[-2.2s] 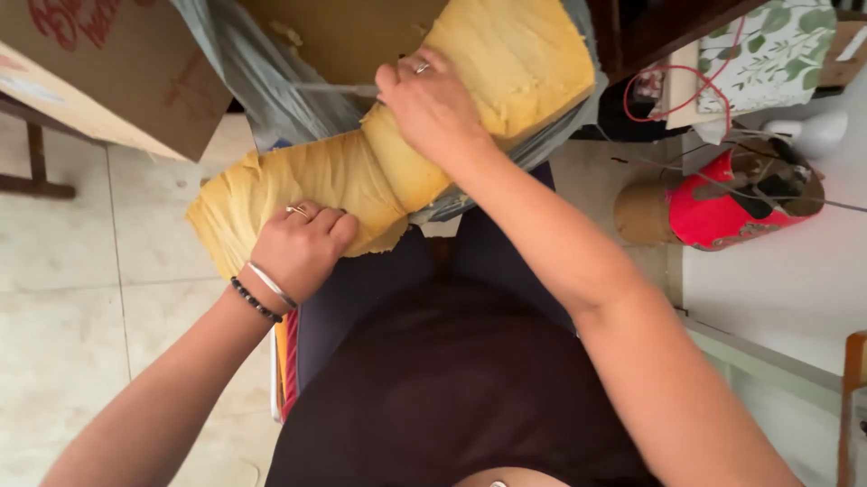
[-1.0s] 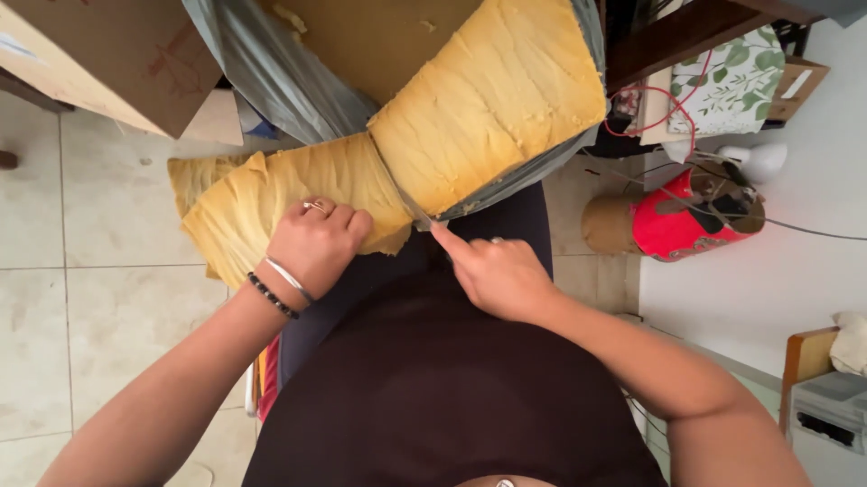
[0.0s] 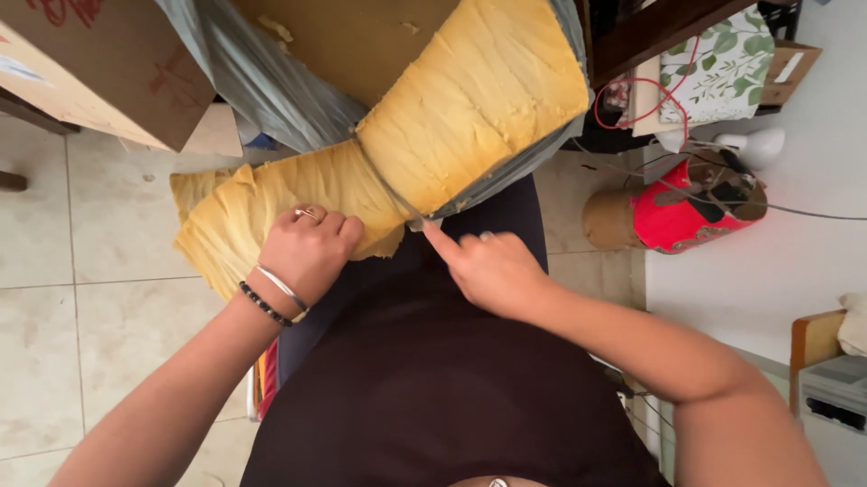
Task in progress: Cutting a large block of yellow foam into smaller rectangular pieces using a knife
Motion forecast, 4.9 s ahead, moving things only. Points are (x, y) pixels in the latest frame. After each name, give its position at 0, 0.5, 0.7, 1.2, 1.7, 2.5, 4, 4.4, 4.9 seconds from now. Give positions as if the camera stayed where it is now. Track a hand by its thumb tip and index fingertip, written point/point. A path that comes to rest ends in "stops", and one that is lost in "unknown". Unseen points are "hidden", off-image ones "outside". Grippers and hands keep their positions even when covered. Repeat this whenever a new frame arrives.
kitchen knife: (417, 216) (370, 115) (337, 71) (338, 62) (340, 55) (390, 161) (398, 190) stops
large yellow foam block: (471, 103) (471, 103) (470, 71) (471, 84) (476, 77) (469, 86) stops
yellow foam slab: (287, 216) (280, 208) (283, 197) (285, 178) (264, 178) (278, 196) (286, 207) (288, 204) (282, 211)
left hand: (345, 228)/(342, 237) (341, 227)/(336, 234) (315, 224)/(332, 231) (286, 225)/(321, 195) (357, 165)/(359, 152) (373, 190)/(373, 177) (366, 195)/(363, 199) (355, 194)/(353, 199) (357, 201)/(352, 205)
right hand: (454, 261)/(427, 223) (410, 133)/(404, 117) (374, 70)/(374, 73) (383, 66)/(377, 62) (385, 55)/(382, 60) (418, 206)/(397, 173) (434, 250)/(413, 213) (439, 256)/(417, 217) (435, 239)/(412, 207)

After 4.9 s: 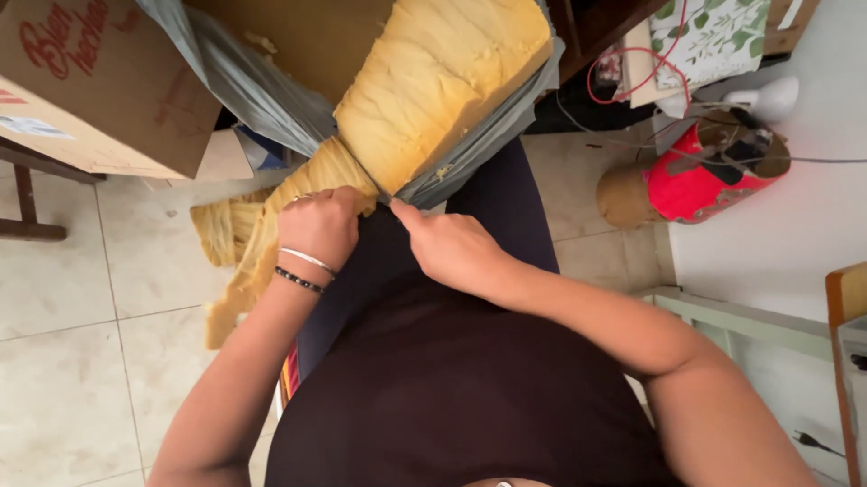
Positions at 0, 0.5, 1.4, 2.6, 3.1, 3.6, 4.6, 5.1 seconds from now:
kitchen knife: (379, 192) (387, 216) (341, 46) (337, 51) hidden hidden (383, 7) (386, 16)
large yellow foam block: (439, 84) (439, 84) (442, 63) (443, 73) (466, 68) (488, 63) (483, 64) (471, 50)
yellow foam slab: (275, 227) (260, 232) (223, 295) (230, 250) stops
left hand: (347, 209)/(343, 214) (316, 206)/(316, 213) (223, 278)/(231, 260) (349, 185)/(353, 200) (309, 119)/(294, 112) (366, 137)/(346, 133) (259, 237)/(236, 251) (477, 160)/(431, 67)
right hand: (421, 236)/(396, 208) (432, 258)/(404, 228) (357, 27)/(380, 49) (352, 48)/(368, 45) unknown

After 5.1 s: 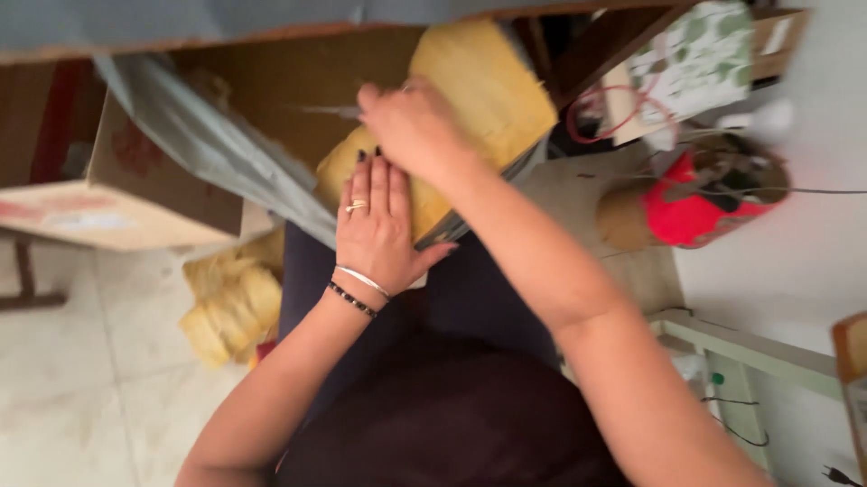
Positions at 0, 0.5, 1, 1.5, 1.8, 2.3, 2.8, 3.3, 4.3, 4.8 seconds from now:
kitchen knife: (349, 111) (434, 122) (472, 156) (466, 257) (511, 220) (557, 128) (539, 105) (546, 165) (434, 247) (502, 97)
large yellow foam block: (440, 133) (403, 151) (402, 159) (399, 214) (408, 208) (423, 172) (414, 188) (417, 187) (391, 188) (448, 198)
grey plastic bag: (230, 162) (230, 162) (230, 162) (234, 181) (224, 188) (226, 198) (233, 246) (253, 201) (232, 152) (232, 152)
left hand: (452, 247)/(395, 164) (399, 261)/(378, 192) (346, 176)/(314, 145) (322, 206)/(333, 198) (313, 271)/(300, 229) (320, 270)/(302, 241) (336, 329)/(321, 330) (322, 281)/(315, 289) (332, 145)/(333, 122) (497, 169)/(470, 108)
right hand: (366, 114)/(378, 109) (466, 142)/(473, 114) (481, 175)/(505, 173) (470, 271)/(499, 255) (503, 235)/(525, 234) (539, 163)/(565, 182) (525, 143)/(549, 166) (513, 197)/(538, 209) (447, 240)/(480, 233) (492, 150)/(515, 126)

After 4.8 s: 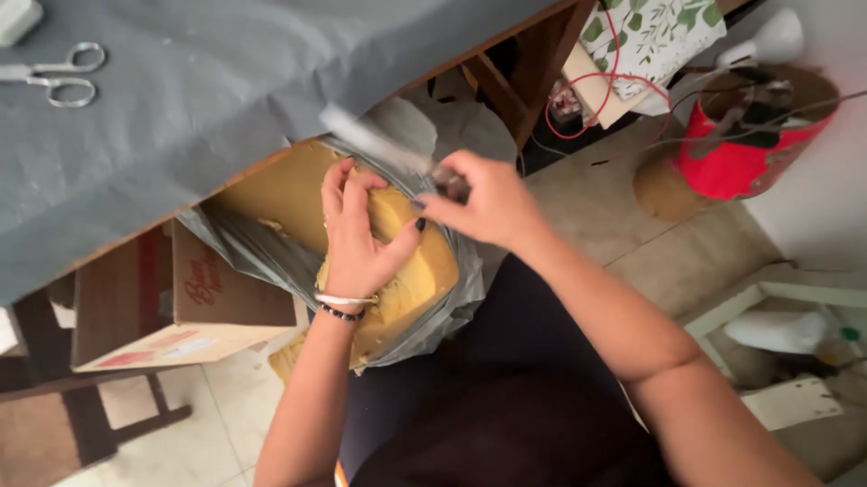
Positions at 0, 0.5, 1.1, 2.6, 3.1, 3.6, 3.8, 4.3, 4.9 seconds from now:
kitchen knife: (413, 162) (448, 169) (451, 161) (418, 224) (430, 237) (430, 252) (467, 290) (468, 298) (445, 281)
large yellow foam block: (390, 264) (407, 259) (395, 265) (382, 269) (388, 272) (383, 271) (387, 271) (381, 275) (385, 260)
left hand: (424, 225)/(383, 185) (413, 240)/(387, 203) (389, 203)/(348, 167) (357, 195)/(351, 194) (353, 196)/(350, 195) (344, 195)/(342, 192) (351, 191)/(346, 191) (410, 282)/(430, 251) (410, 269)/(412, 274)
right hand: (421, 208)/(437, 179) (480, 200)/(490, 175) (505, 208)/(485, 170) (458, 233)/(422, 224) (473, 245)/(437, 237) (460, 260)/(428, 249) (513, 321)/(487, 301) (507, 328)/(488, 307) (491, 310)/(465, 292)

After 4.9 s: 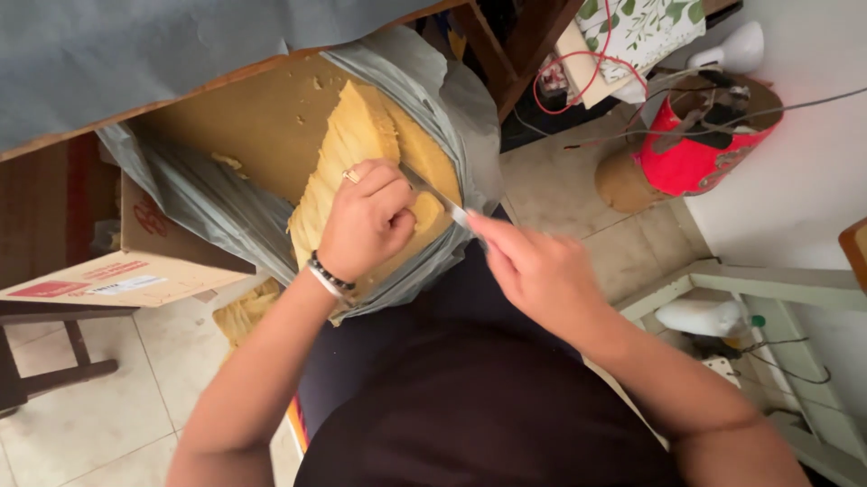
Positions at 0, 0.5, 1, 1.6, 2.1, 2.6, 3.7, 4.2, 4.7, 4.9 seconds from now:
kitchen knife: (451, 208) (451, 236) (437, 259) (444, 244) (407, 202) (389, 203) (400, 253) (394, 185) (342, 162) (352, 182)
large yellow foam block: (379, 192) (377, 187) (383, 183) (376, 180) (366, 190) (364, 200) (372, 176) (366, 195) (358, 210) (358, 207)
left hand: (404, 204)/(406, 209) (393, 189)/(396, 190) (450, 164)/(381, 165) (360, 157)/(346, 182) (358, 168)/(356, 183) (363, 172)/(361, 186) (375, 119)/(325, 72) (321, 174)/(331, 181) (345, 180)/(341, 188) (322, 169)/(324, 174)
right hand: (495, 241)/(470, 221) (488, 277)/(461, 251) (481, 316)/(447, 282) (496, 298)/(457, 265) (446, 238)/(421, 216) (438, 246)/(400, 218) (447, 291)/(404, 262) (441, 227)/(409, 204) (346, 160)/(340, 157) (367, 190)/(348, 183)

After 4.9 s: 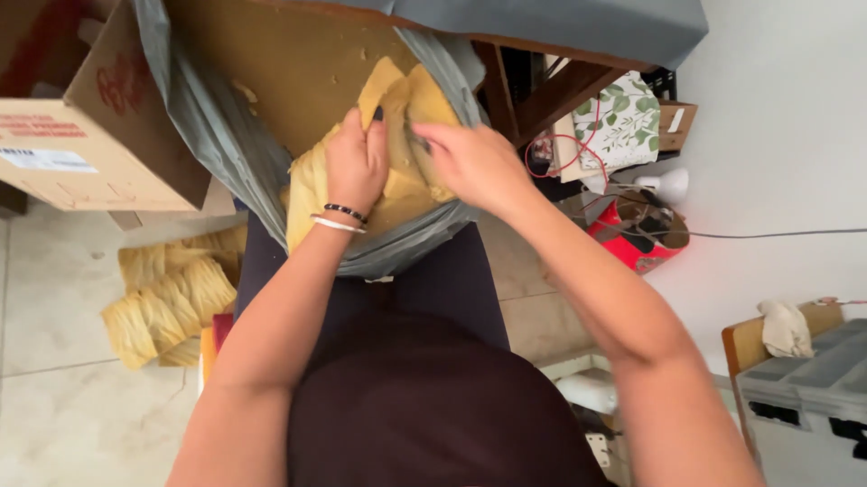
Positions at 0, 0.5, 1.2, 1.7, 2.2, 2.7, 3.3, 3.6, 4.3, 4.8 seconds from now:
kitchen knife: (416, 137) (402, 142) (436, 201) (425, 217) (432, 218) (416, 160) (411, 185) (413, 197) (389, 189) (387, 233)
large yellow foam block: (390, 169) (389, 172) (396, 159) (403, 150) (408, 154) (395, 160) (388, 162) (389, 160) (384, 149) (383, 169)
left hand: (377, 121)/(371, 128) (376, 126)/(371, 135) (369, 104)/(362, 123) (396, 123)/(396, 74) (404, 136)/(398, 86) (364, 152)/(347, 128) (360, 144)/(349, 120) (363, 152)/(351, 129) (337, 140)/(322, 119) (329, 140)/(328, 105)
right hand: (429, 147)/(408, 137) (415, 140)/(396, 141) (455, 219)/(434, 191) (439, 268)/(431, 231) (442, 268)/(435, 231) (442, 199)/(421, 170) (434, 209)/(412, 190) (427, 222)/(410, 193) (391, 205)/(381, 182) (406, 290)/(396, 248)

